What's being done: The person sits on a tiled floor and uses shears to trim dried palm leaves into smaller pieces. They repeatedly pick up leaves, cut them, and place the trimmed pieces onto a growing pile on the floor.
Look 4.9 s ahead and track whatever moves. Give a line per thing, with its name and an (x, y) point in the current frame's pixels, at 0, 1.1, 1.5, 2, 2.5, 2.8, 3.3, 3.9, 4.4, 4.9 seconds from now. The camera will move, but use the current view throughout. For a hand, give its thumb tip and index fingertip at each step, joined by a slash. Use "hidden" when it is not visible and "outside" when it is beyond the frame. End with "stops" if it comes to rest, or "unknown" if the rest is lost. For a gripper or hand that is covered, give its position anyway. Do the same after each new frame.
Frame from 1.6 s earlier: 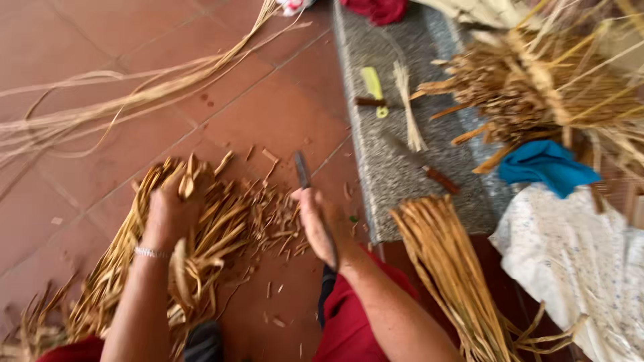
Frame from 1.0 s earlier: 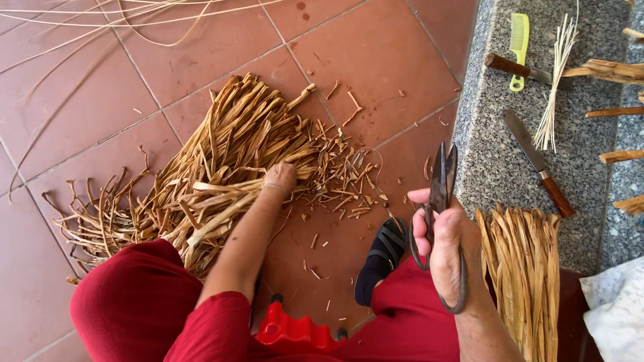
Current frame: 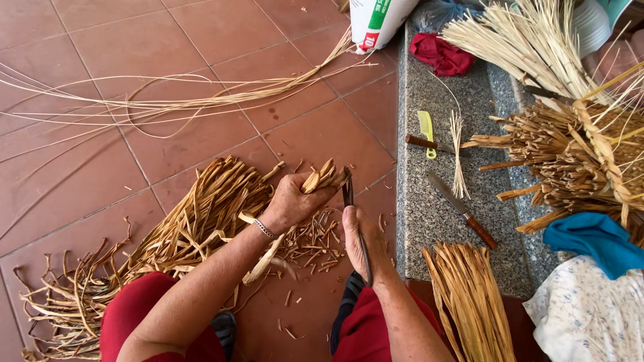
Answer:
black metal shears: (352, 216) (333, 208) (340, 209) (364, 200) (340, 215) (344, 224) (405, 207) (414, 212) (410, 218) (444, 242)
bunch of dried palm leaves: (287, 226) (289, 214) (289, 215) (313, 202) (296, 238) (289, 234) (284, 167) (373, 186) (397, 204) (423, 220)
left hand: (333, 190)/(334, 185) (318, 184)/(318, 188) (320, 193)/(320, 197) (325, 206)/(325, 195) (326, 212)/(327, 194) (309, 212)/(321, 199) (318, 99)/(312, 103) (433, 137)/(413, 134) (454, 171)/(423, 113) (344, 249)/(342, 233)
right hand: (350, 208)/(344, 226) (334, 207)/(331, 227) (342, 202)/(331, 221) (345, 197)/(367, 166) (326, 218)/(335, 184) (326, 220)/(338, 188) (394, 198)/(391, 187) (387, 223)/(401, 184) (385, 211)/(384, 198) (447, 208)/(445, 204)

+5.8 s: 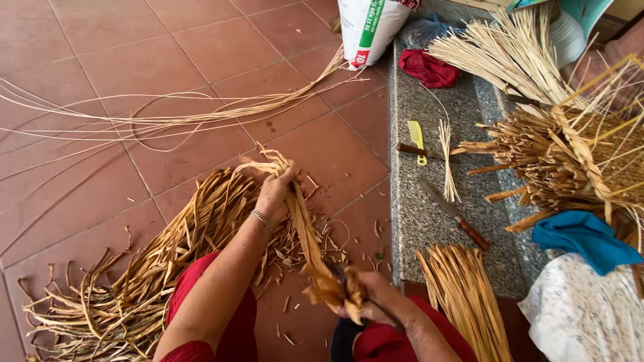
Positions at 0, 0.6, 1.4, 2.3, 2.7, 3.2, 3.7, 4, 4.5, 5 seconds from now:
black metal shears: (354, 290) (321, 317) (360, 245) (330, 253) (329, 254) (328, 251) (336, 244) (331, 242) (345, 236) (333, 251)
bunch of dried palm leaves: (302, 226) (298, 225) (272, 203) (281, 208) (283, 212) (269, 211) (261, 219) (259, 224) (257, 223) (238, 213)
left hand: (291, 165)/(295, 169) (299, 154)/(300, 165) (294, 204)/(299, 200) (299, 217)/(308, 207) (301, 219)/(307, 213) (276, 209)/(289, 218) (263, 218)/(277, 232) (254, 222)/(270, 239) (257, 235)/(274, 228) (255, 189)/(258, 192)
right hand: (339, 313)/(335, 292) (329, 327)/(315, 315) (363, 234)/(340, 233) (334, 238)/(309, 254) (334, 239)/(312, 259) (341, 230)/(307, 250) (342, 231)/(323, 251) (348, 228)/(310, 242) (363, 220)/(329, 236) (352, 234)/(314, 249)

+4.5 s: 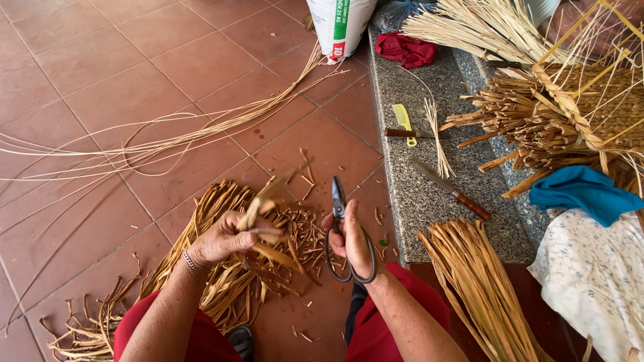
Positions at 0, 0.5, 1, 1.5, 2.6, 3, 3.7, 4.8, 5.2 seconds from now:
black metal shears: (342, 223) (333, 240) (319, 241) (324, 246) (323, 238) (330, 231) outside (465, 315) (436, 310)
bunch of dried palm leaves: (254, 223) (235, 217) (237, 215) (231, 212) (249, 211) (316, 203) (629, 294) outside hidden
left hand: (254, 235)/(272, 227) (247, 192)/(251, 194) (247, 199)/(251, 199) (238, 187)/(247, 185) (220, 177)/(265, 172) (305, 221)/(313, 193) (248, 186)/(260, 178) (290, 237)/(294, 227) (298, 263)/(301, 243)
right hand: (357, 205)/(328, 226) (349, 221)/(315, 242) (335, 220)/(298, 243) (338, 225)/(306, 248) (303, 235)/(302, 231) (307, 218)/(310, 218) outside outside (425, 313)/(433, 300)

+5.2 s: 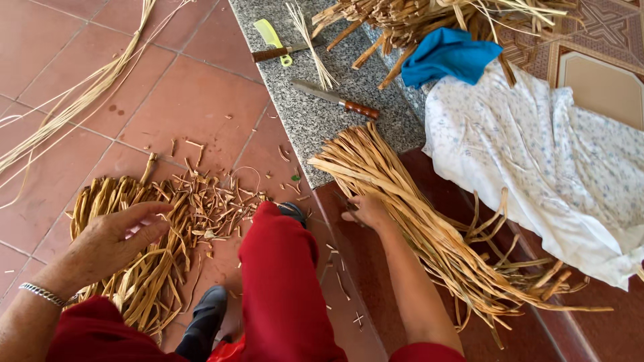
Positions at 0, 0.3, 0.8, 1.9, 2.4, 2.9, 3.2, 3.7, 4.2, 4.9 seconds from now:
black metal shears: (353, 212) (380, 188) (375, 178) (217, 150) (182, 158) (179, 143) (169, 147) (146, 156) (167, 135) (166, 136)
small bunch of dried palm leaves: hidden hidden hidden (143, 244) (123, 205) (139, 176) (141, 174) (129, 167) (114, 151) (122, 152)
left hand: (166, 228)/(168, 207) (174, 221)/(177, 205) (128, 189)/(130, 186) (141, 248)/(138, 246) (138, 194)/(132, 187) (136, 192)/(128, 182) (140, 206)/(133, 204) (107, 158)/(113, 161) (116, 136)/(125, 129) (119, 136)/(124, 140)
right hand: (343, 219)/(350, 204) (363, 181)/(371, 186) (349, 174)/(359, 163) (203, 151)/(209, 156) (162, 161)/(169, 161) (160, 142)/(152, 146) (149, 141)/(151, 157) (123, 176)/(131, 166) (143, 142)/(148, 137) (142, 148)/(150, 136)

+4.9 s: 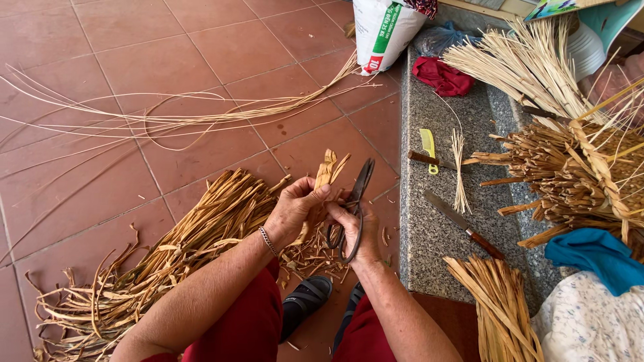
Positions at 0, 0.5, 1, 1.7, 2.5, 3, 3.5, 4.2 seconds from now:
black metal shears: (353, 206) (364, 203) (375, 208) (354, 216) (349, 220) (355, 221) (361, 222) (397, 206)
small bunch of dried palm leaves: (316, 199) (328, 199) (341, 209) (328, 194) (328, 192) (330, 195) stops
left hand: (324, 188)/(323, 192) (331, 207)/(331, 198) (336, 210)/(340, 214) (329, 194)/(328, 195) (327, 189)/(331, 190) (329, 193)/(332, 197) (334, 200)/(337, 201) (334, 202)/(338, 198)
right hand: (333, 206)/(339, 198) (344, 201)/(347, 195) (357, 201)/(359, 192) (361, 208)/(338, 213) (347, 212)/(338, 218) (351, 214)/(347, 226) (357, 209)/(347, 217) (408, 186)/(379, 195)

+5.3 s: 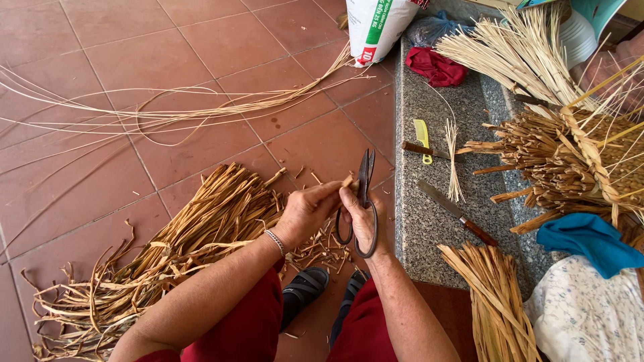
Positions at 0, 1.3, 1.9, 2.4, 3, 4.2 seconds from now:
black metal shears: (361, 201) (431, 205) (435, 258) (403, 234) (387, 241) (399, 244)
small bunch of dried palm leaves: (337, 193) (319, 223) (312, 219) (359, 186) (366, 201) (341, 195)
left hand: (337, 196)/(340, 184) (262, 200)/(286, 198) (284, 133)/(291, 132) (362, 190)/(363, 186) (366, 213)/(368, 206) (347, 202)/(353, 201)
right hand: (344, 195)/(344, 199) (418, 197)/(411, 198) (417, 257)/(424, 252) (401, 239)/(392, 221) (380, 234)/(381, 247) (423, 233)/(381, 231)

